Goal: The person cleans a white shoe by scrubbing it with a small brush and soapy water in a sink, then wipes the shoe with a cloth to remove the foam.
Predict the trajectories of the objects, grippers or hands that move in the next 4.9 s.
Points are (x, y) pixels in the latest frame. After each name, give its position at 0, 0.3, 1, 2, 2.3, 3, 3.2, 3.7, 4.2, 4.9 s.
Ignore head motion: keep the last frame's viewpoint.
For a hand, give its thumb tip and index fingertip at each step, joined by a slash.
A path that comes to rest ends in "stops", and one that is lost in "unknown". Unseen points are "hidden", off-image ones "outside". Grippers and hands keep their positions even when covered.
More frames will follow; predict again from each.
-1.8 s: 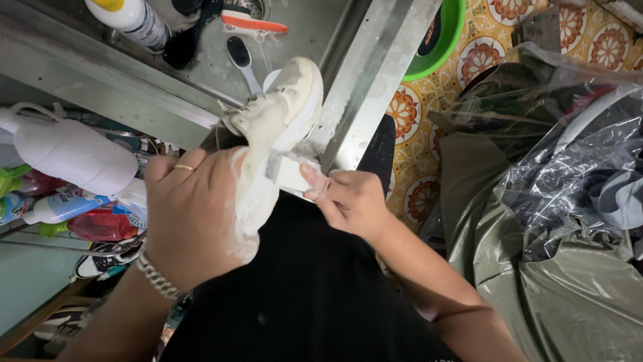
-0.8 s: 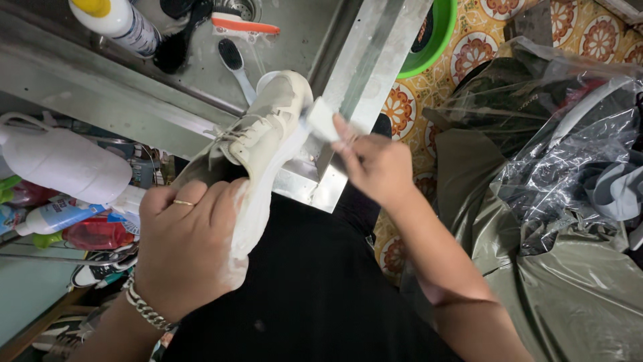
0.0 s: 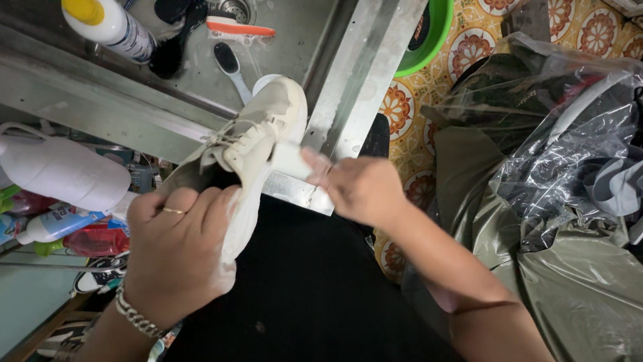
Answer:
white sneaker: (239, 169) (236, 171) (234, 173) (227, 170) (222, 161) (189, 132) (175, 142) (186, 171) (215, 153) (247, 144)
small white scrub brush: (295, 162) (297, 161) (318, 106) (318, 113) (313, 113) (326, 60) (292, 82) (315, 80) (344, 78) (302, 120)
left hand: (227, 247)/(237, 189) (219, 249)/(230, 192) (201, 233)/(215, 198) (196, 255)/(204, 193) (192, 239)/(196, 191) (157, 207)/(168, 166) (182, 224)/(149, 179) (196, 180)/(194, 175) (171, 155)/(199, 130) (202, 140)/(257, 112)
right hand: (312, 182)/(312, 161) (318, 175)/(311, 162) (327, 127)/(328, 132) (324, 135)/(327, 130) (321, 134)/(324, 129) (331, 88)/(340, 79) (298, 97)/(295, 78) (290, 104)/(290, 103) (354, 124)/(355, 88) (318, 145)/(317, 123)

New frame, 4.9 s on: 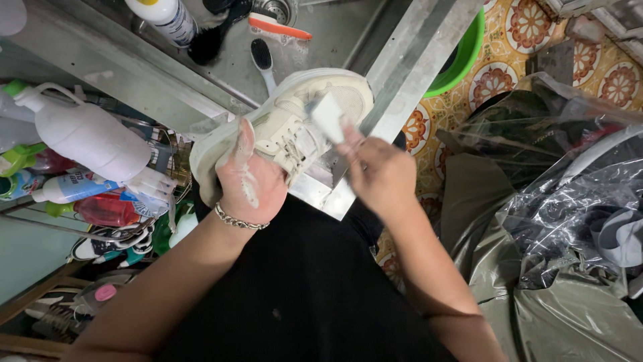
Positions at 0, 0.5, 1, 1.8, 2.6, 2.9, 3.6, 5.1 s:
small white scrub brush: (331, 119) (303, 155) (310, 137) (307, 157) (283, 171) (297, 151) (288, 167) (322, 134)
left hand: (237, 121)/(290, 104) (233, 115)/(280, 102) (228, 117)/(284, 102) (229, 136)/(283, 126) (203, 130)/(287, 115) (199, 130)/(295, 115) (195, 130)/(288, 110) (270, 183)/(283, 171)
right hand: (342, 146)/(345, 123) (325, 185)/(318, 176) (328, 153)/(335, 150) (327, 181)/(317, 166) (313, 175)/(308, 145) (319, 166)/(312, 136) (332, 173)/(323, 160) (342, 154)/(352, 166)

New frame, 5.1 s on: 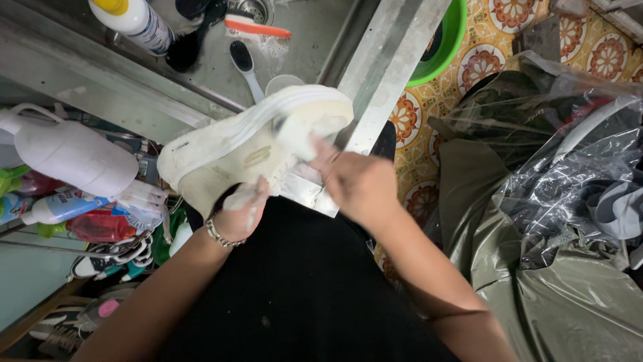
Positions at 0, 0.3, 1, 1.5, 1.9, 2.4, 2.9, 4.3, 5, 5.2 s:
white sneaker: (249, 149) (245, 153) (241, 153) (224, 139) (177, 131) (170, 127) (243, 137) (242, 126) (243, 134) (245, 135)
small white scrub brush: (299, 138) (279, 159) (296, 144) (357, 83) (322, 88) (285, 93) (283, 122) (252, 147) (272, 144) (273, 142)
left hand: (257, 190)/(268, 176) (282, 196)/(280, 185) (277, 202)/(278, 176) (255, 194)/(250, 177) (218, 164)/(221, 161) (192, 139)/(201, 119) (281, 156)/(284, 147) (290, 159)/(288, 141) (293, 168)/(290, 147) (286, 157)/(290, 153)
right hand: (321, 156)/(333, 167) (317, 167)/(325, 165) (317, 168)/(316, 148) (358, 107)/(367, 90) (291, 110)/(290, 111) (307, 108)/(299, 92) (310, 154)/(291, 122) (288, 164)/(276, 136) (301, 163)/(288, 148) (305, 165)/(296, 153)

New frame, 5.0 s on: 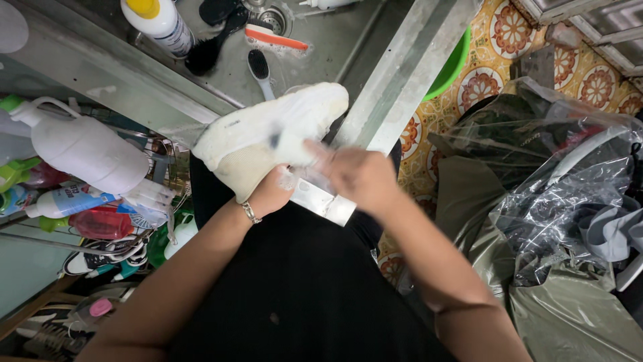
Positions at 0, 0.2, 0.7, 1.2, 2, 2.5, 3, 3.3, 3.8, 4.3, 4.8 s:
white sneaker: (263, 135) (264, 136) (262, 130) (262, 128) (263, 126) (261, 126) (260, 119) (257, 120) (257, 123) (260, 123) (256, 130)
small white scrub brush: (295, 147) (295, 145) (321, 126) (289, 166) (306, 131) (312, 144) (313, 125) (318, 121) (346, 105) (312, 129) (337, 115)
left hand: (309, 171)/(307, 151) (302, 160)/(305, 157) (304, 164)/(308, 168) (303, 167)/(307, 164) (304, 170)/(304, 170) (304, 175)/(303, 147) (300, 173)/(298, 158) (299, 173)/(289, 161) (300, 176)/(298, 169) (303, 175)/(297, 166) (301, 182)/(297, 168)
right hand: (322, 167)/(311, 152) (324, 169)/(316, 157) (327, 158)/(326, 147) (324, 177)/(315, 163) (321, 162)/(314, 136) (326, 164)/(322, 149) (328, 156)/(329, 156) (331, 149)/(334, 145) (341, 133)/(346, 133) (328, 152)/(329, 154) (336, 148)/(340, 146)

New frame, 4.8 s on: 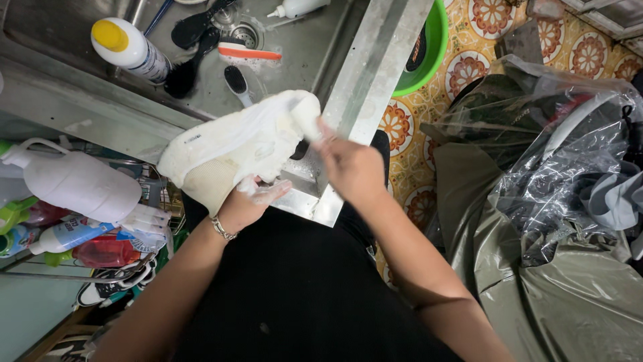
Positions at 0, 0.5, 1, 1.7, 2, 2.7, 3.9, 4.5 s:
white sneaker: (235, 146) (237, 150) (236, 146) (133, 108) (179, 141) (261, 187) (264, 186) (267, 186)
small white scrub brush: (309, 121) (306, 119) (273, 156) hidden hidden (313, 137) (298, 155) (305, 156)
left hand: (287, 190)/(281, 177) (288, 189)/(283, 179) (288, 193)/(284, 185) (149, 175)/(140, 159) (168, 192)/(184, 161) (295, 174)/(307, 143) (296, 177)/(305, 148) (298, 181)/(306, 157)
right hand: (314, 152)/(318, 150) (312, 147)/(311, 137) (302, 170)/(293, 149) (283, 121)/(285, 120) (290, 121)/(291, 123) (325, 166)/(322, 146) (317, 184)/(322, 183) (324, 190)/(320, 170)

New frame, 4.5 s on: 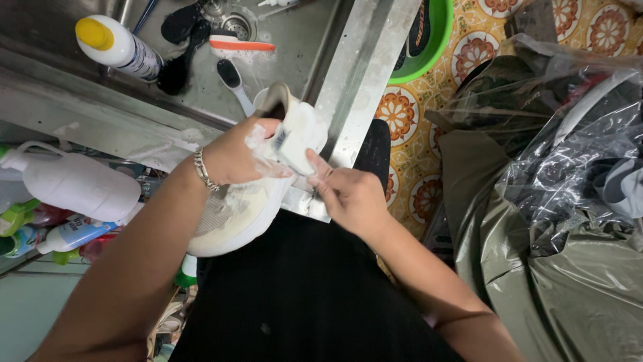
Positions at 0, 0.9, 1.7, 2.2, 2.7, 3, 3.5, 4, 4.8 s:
white sneaker: (259, 183) (264, 183) (263, 184) (258, 183) (258, 181) (257, 181) (235, 132) (230, 147) (232, 142)
small white scrub brush: (296, 151) (319, 145) (296, 147) (305, 125) (319, 119) (324, 117) (348, 109) (316, 127) (322, 117)
left hand: (290, 176)/(298, 152) (292, 177)/(302, 151) (295, 179)/(307, 152) (290, 179)/(298, 156) (289, 179)/(296, 157) (288, 178)/(286, 157) (285, 165)/(305, 144) (301, 154)/(301, 133) (292, 154)/(285, 118)
right hand: (318, 184)/(312, 164) (332, 167)/(338, 167) (316, 177)/(311, 157) (319, 154)/(325, 154) (326, 142)/(330, 140) (330, 138)/(333, 140) (356, 141)/(350, 129) (324, 166)/(326, 144) (326, 148)/(333, 121)

